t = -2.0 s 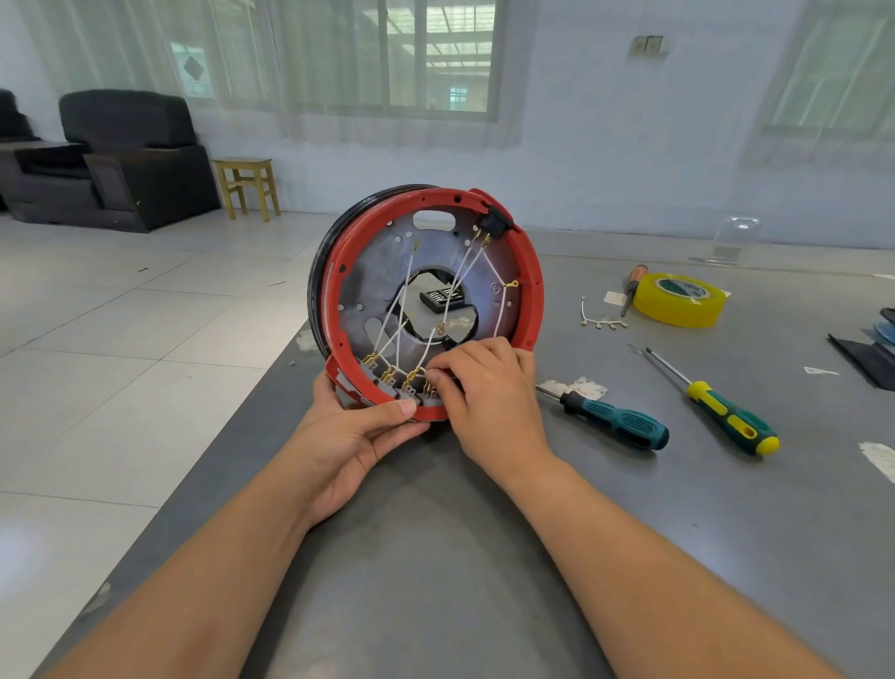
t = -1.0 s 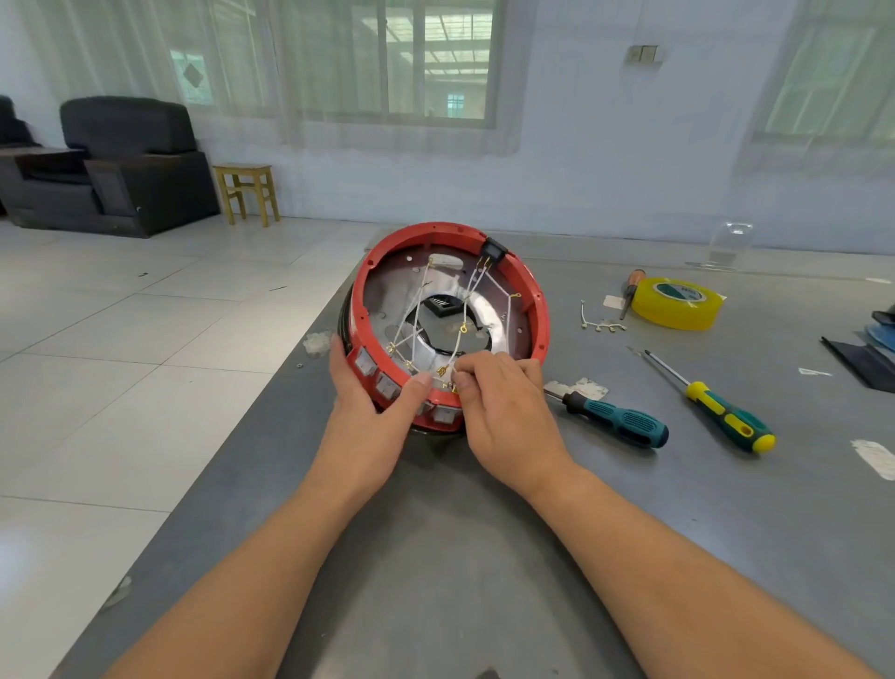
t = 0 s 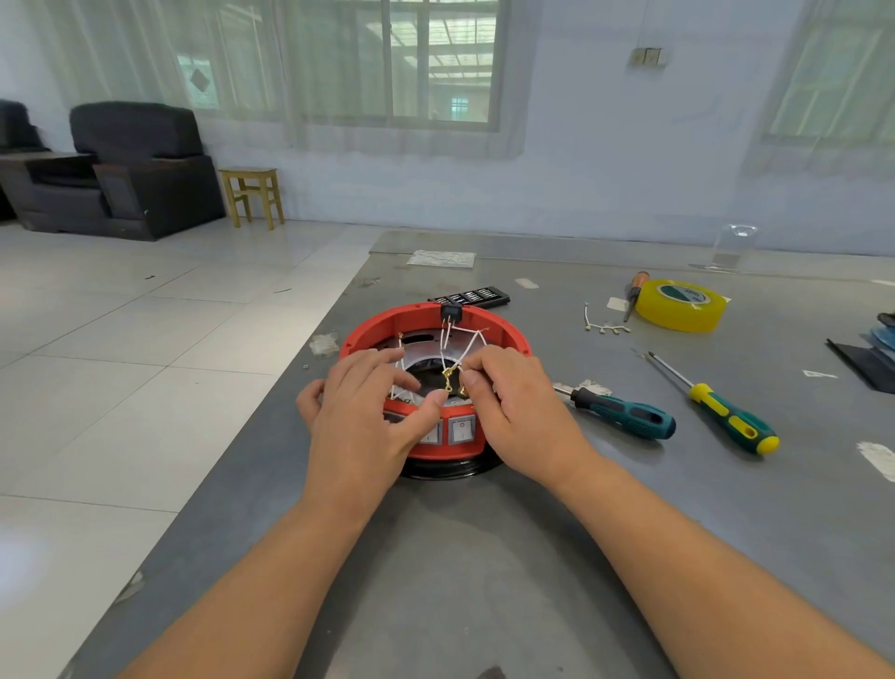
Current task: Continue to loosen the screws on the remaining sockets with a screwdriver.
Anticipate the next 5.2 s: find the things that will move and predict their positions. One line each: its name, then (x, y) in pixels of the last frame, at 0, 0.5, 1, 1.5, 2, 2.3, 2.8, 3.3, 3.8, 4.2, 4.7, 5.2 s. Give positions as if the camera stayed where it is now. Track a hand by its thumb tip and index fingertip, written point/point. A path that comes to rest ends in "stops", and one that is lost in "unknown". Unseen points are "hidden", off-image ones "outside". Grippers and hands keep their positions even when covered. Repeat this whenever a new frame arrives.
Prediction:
round red and black appliance housing: (436, 388) (435, 387) (427, 399) (430, 405) (426, 405) (429, 405) (427, 394) (429, 382) (429, 382) (429, 382) (429, 382) (431, 390)
short white wire with brass terminals: (456, 364) (444, 357) (434, 353) (453, 339) (446, 336) (458, 333) (586, 314) (559, 319) (584, 309) (597, 308) (603, 312) (613, 318)
left hand: (437, 387)/(419, 390) (432, 376)/(432, 376) (425, 381)/(429, 383) (447, 369)/(450, 371) (455, 359)/(460, 366) (461, 350)/(472, 354) (500, 392)/(469, 405) (501, 386)/(472, 408) (500, 384)/(472, 408) (499, 385)/(472, 409) (496, 382)/(476, 394) (363, 376)/(318, 380)
right hand: (469, 370)/(464, 384) (466, 372)/(458, 378) (572, 404)/(563, 392) (519, 358)/(515, 343) (473, 373)/(468, 355) (485, 367)/(486, 353) (594, 325)/(601, 329) (569, 322)/(574, 321) (542, 332)/(562, 314) (572, 335)/(598, 317) (554, 308)/(566, 297) (512, 355)/(510, 375)

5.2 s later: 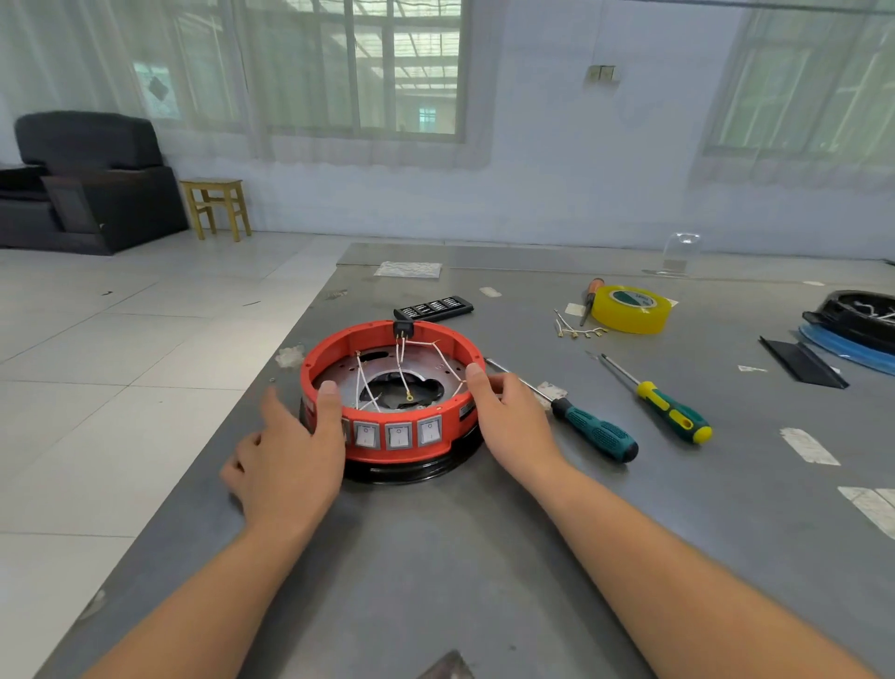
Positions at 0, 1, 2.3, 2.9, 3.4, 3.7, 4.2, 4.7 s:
round red and black appliance housing: (394, 399) (400, 327) (369, 319) (342, 313) (341, 311) (343, 312) (348, 313) (356, 314)
teal and black screwdriver: (569, 414) (569, 414) (561, 408) (490, 396) (489, 396) (489, 355) (504, 322) (508, 315)
left hand: (327, 387)/(283, 394) (386, 430)/(356, 385) (380, 398)/(339, 380) (361, 394)/(321, 376) (355, 398)/(311, 376) (356, 398)/(307, 373) (358, 402)/(314, 379) (363, 408)/(311, 372)
right hand: (469, 362)/(470, 381) (493, 352)/(490, 319) (556, 407)/(562, 403) (484, 401)/(475, 379) (505, 411)/(494, 381) (513, 350)/(533, 324) (534, 304)/(570, 269) (531, 292)/(568, 244)

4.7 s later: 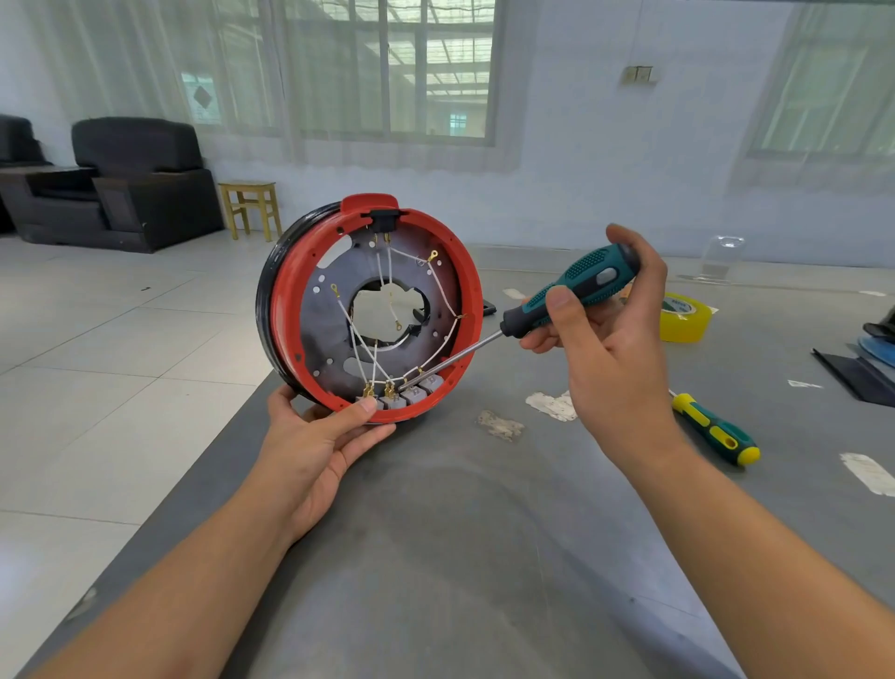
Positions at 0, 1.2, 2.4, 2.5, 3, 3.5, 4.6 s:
round red and black appliance housing: (371, 309) (383, 314) (389, 313) (384, 313) (376, 311) (356, 304) (351, 303)
teal and black screwdriver: (531, 314) (506, 336) (504, 341) (501, 344) (492, 350) (477, 354) (534, 405)
left hand: (374, 409)/(322, 369) (376, 410)/(313, 356) (378, 410)/(318, 352) (376, 407)/(317, 353) (373, 407)/(314, 357) (363, 402)/(307, 364) (359, 398)/(302, 363)
right hand: (558, 288)/(602, 234) (527, 315)/(567, 274) (532, 319)/(576, 271) (531, 322)/(577, 277) (526, 330)/(574, 284) (511, 339)/(564, 290) (563, 382)/(586, 376)

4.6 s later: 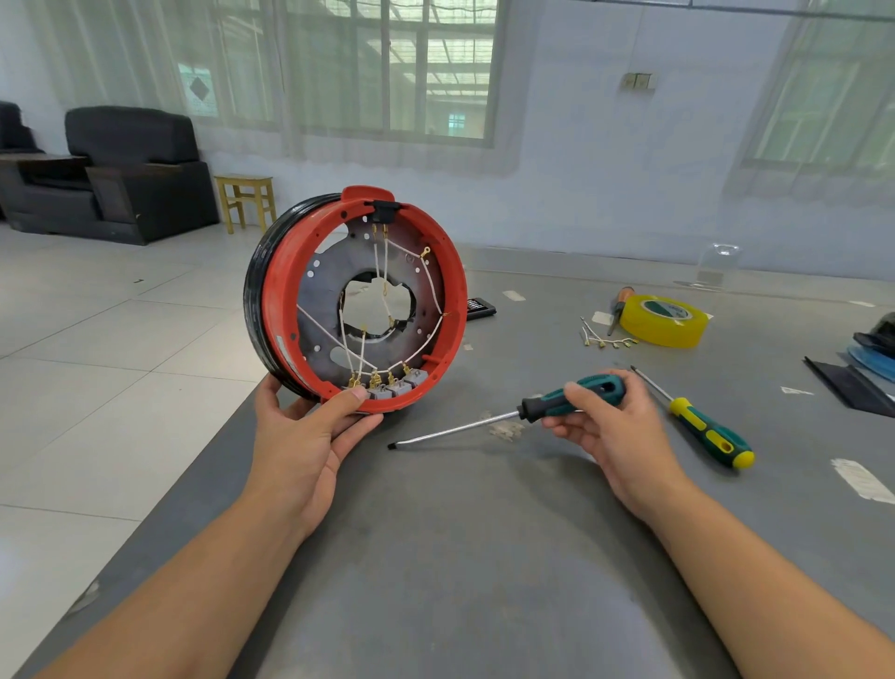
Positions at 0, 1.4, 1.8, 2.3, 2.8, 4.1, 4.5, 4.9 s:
round red and black appliance housing: (357, 301) (396, 307) (378, 306) stops
teal and black screwdriver: (538, 406) (522, 434) stops
long white wire with brass terminals: (334, 340) (362, 336) (405, 335) (444, 333) (430, 324) (556, 341) (555, 335) (558, 325)
left hand: (364, 395)/(306, 360) (385, 404)/(331, 361) (376, 399)/(322, 365) (379, 396)/(321, 363) (374, 392)/(323, 367) (382, 383)/(337, 358) stops
right hand: (565, 384)/(588, 378) (405, 370)/(404, 382) (457, 369)/(454, 372) (499, 357)/(505, 369) (471, 358)/(480, 373) (581, 349)/(570, 357) (545, 357)/(556, 363) (535, 341)/(561, 356)

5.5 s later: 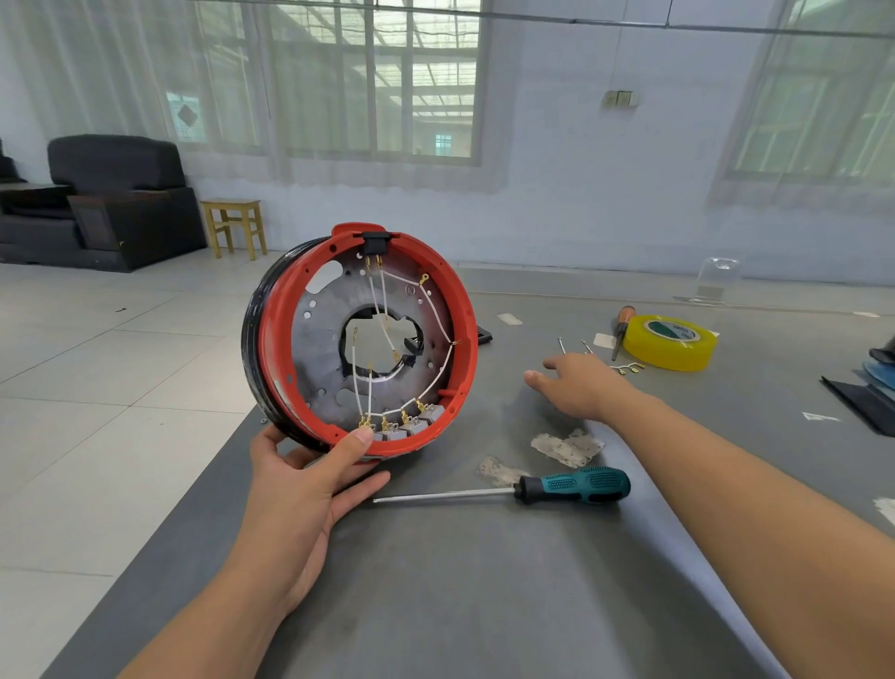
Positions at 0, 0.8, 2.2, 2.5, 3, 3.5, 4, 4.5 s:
round red and black appliance housing: (359, 342) (357, 340) (344, 348) (349, 350) (345, 349) (361, 351) (378, 351) (398, 355)
teal and black screwdriver: (536, 489) (536, 489) (524, 490) (533, 467) (547, 448) (564, 415) (563, 421) (560, 426)
left hand: (367, 439)/(315, 409) (363, 449)/(317, 411) (350, 450)/(316, 412) (357, 453)/(314, 420) (353, 448)/(311, 412) (362, 464)/(313, 419) (369, 473)/(314, 409) (375, 480)/(314, 396)
right hand: (526, 371)/(546, 363) (425, 427)/(460, 377) (542, 499)/(538, 456) (568, 446)/(564, 426) (571, 420)/(587, 415) (595, 393)/(619, 375) (585, 404)/(615, 377) (588, 415)/(604, 381)

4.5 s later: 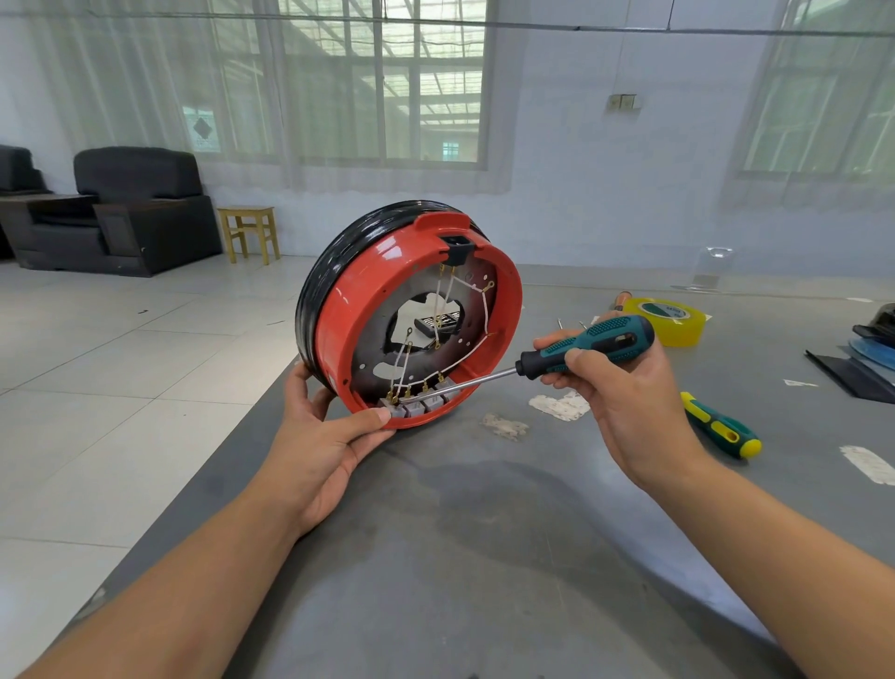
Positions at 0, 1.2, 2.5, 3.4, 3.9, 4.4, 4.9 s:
round red and black appliance housing: (410, 315) (409, 318) (368, 310) (360, 310) (371, 313) (378, 314) (387, 313)
teal and black screwdriver: (545, 360) (533, 362) (508, 378) (553, 396) (530, 435) stops
bent white wire with brass terminals: (408, 353) (408, 353) (408, 353) (408, 353) (408, 353) (408, 353) (368, 348)
left hand: (390, 421)/(338, 351) (388, 419)/(333, 355) (369, 407)/(314, 363) (365, 405)/(310, 368) (371, 406)/(320, 366) (377, 408)/(329, 367) (381, 410)/(335, 361)
right hand: (569, 351)/(584, 326) (555, 350)/(570, 325) (526, 380)/(547, 354) (592, 370)/(590, 370) (559, 453)/(562, 428) (444, 414)/(451, 406) (388, 382)/(398, 395)

